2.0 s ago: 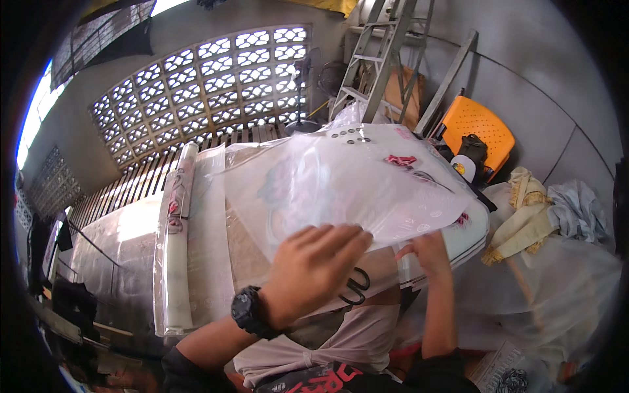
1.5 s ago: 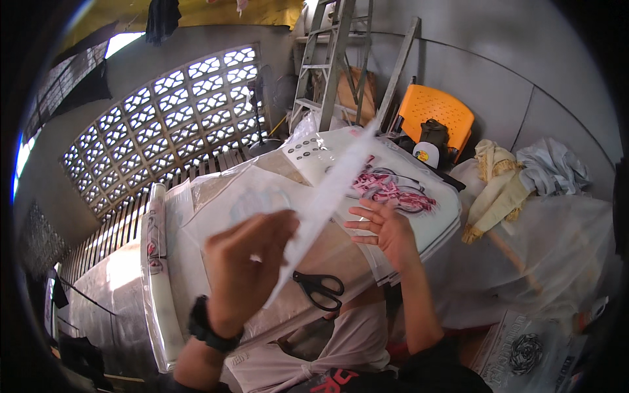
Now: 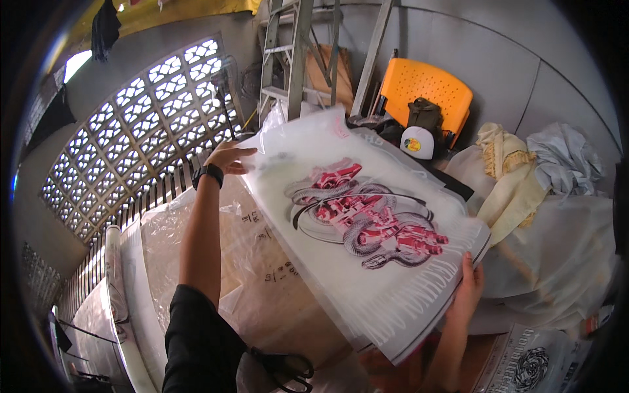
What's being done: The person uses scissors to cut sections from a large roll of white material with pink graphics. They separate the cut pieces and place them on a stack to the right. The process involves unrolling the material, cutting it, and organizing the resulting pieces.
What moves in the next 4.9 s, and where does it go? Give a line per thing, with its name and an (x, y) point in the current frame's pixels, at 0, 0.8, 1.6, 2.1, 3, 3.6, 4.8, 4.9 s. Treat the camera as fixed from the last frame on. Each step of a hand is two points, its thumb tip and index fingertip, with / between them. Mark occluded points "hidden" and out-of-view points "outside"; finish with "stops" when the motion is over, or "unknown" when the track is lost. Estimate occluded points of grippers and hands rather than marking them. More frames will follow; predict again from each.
black-handled scissors: (270, 363) (270, 363) (335, 389) (363, 390) outside outside outside outside
roll of printed white film: (120, 309) (123, 330) (179, 267) (215, 233) (139, 317) (133, 340) (136, 346) (136, 346)
film sheet with pink graphic: (364, 221) (346, 207) stops
left hand: (256, 147)/(246, 143) (136, 237)/(120, 225) (149, 228)/(158, 229) (185, 184)/(197, 192) (120, 366)/(127, 359) outside/(144, 381) outside outside
right hand: (469, 255)/(466, 249) (359, 353)/(370, 322) outside/(338, 379) outside/(359, 378) outside/(264, 370) outside/(265, 381) outside/(282, 388) outside/(280, 389)

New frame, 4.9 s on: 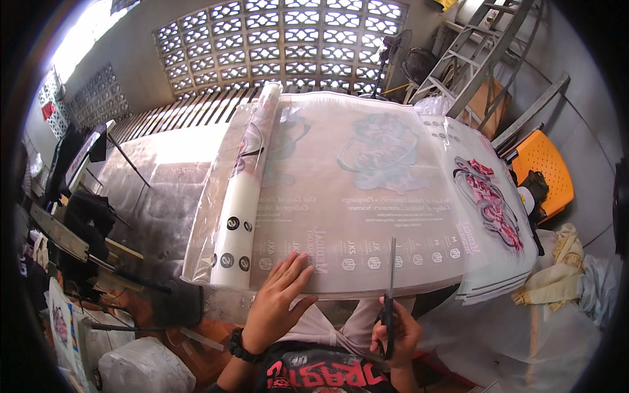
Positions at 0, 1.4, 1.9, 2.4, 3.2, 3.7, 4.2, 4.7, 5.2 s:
black-handled scissors: (389, 301) (337, 324) (336, 326) (336, 302) (335, 240) (333, 202) (329, 180) (330, 163) (332, 149)
left hand: (314, 298)/(310, 269) (314, 271)/(303, 243) (320, 283)/(303, 244) unknown
right hand: (379, 328)/(383, 299) (325, 345)/(332, 322) (323, 346)/(337, 318) (322, 320)/(338, 291) (321, 242)/(323, 239) (320, 201)/(324, 203) (317, 175)/(321, 185) (319, 158)/(324, 172) (321, 145)/(326, 158)

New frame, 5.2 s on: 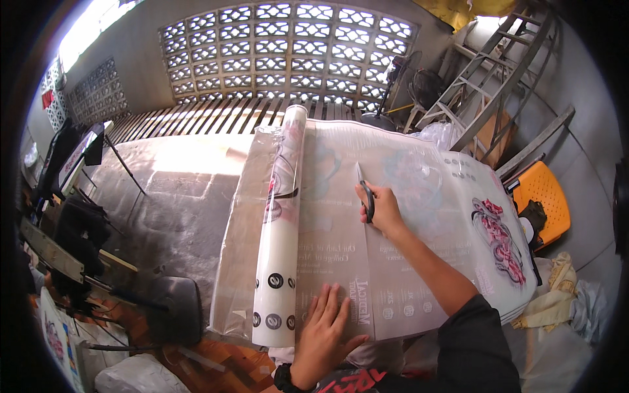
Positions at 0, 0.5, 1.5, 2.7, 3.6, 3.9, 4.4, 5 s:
black-handled scissors: (365, 190) (365, 182) (364, 166) (357, 147) (451, 337) (432, 290) (442, 286) (442, 286)
film sheet with pink graphic: hidden hidden hidden (403, 221) (426, 233) (486, 197) (582, 227) (534, 245)
left hand: (366, 337)/(347, 301) (368, 340)/(348, 303) (362, 340)/(347, 302) (362, 342)/(346, 301) (393, 321)/(397, 316) (489, 138)/(483, 135) unknown
right hand: (355, 185)/(356, 198) (355, 178)/(355, 188) (354, 161)/(354, 172) (348, 142)/(348, 149) (462, 350)/(459, 331) (434, 306)/(436, 291) (482, 310)/(454, 280) (523, 333)/(524, 331)

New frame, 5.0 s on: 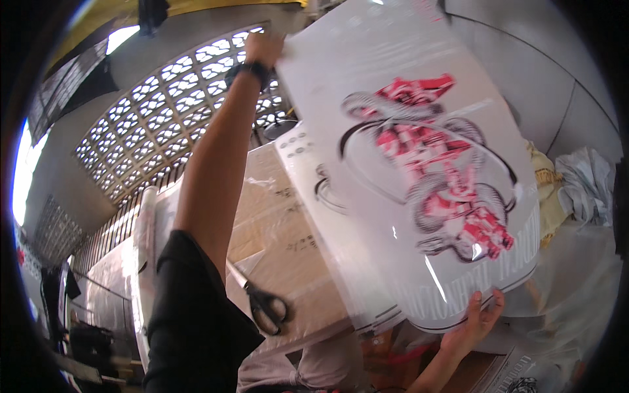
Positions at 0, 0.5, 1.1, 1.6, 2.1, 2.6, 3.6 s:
black-handled scissors: (255, 297) (255, 297) (247, 292) (335, 333) (325, 339) (270, 350) outside
roll of printed white film: (144, 275) (144, 275) (149, 282) (217, 246) (177, 263) (139, 292) (139, 310)
film sheet with pink graphic: (428, 172) (372, 208) (369, 201) stops
left hand: (275, 42)/(272, 43) (283, 115)/(276, 117) (167, 276)/(138, 252) (223, 224)/(214, 212) (163, 288)/(159, 280) (163, 330)/(147, 319) (205, 354)/(196, 336)
right hand: (482, 294)/(488, 286) (438, 294)/(445, 280) (255, 310)/(270, 283) (335, 340)/(345, 327) (326, 344)/(335, 333) (276, 361)/(272, 325) outside

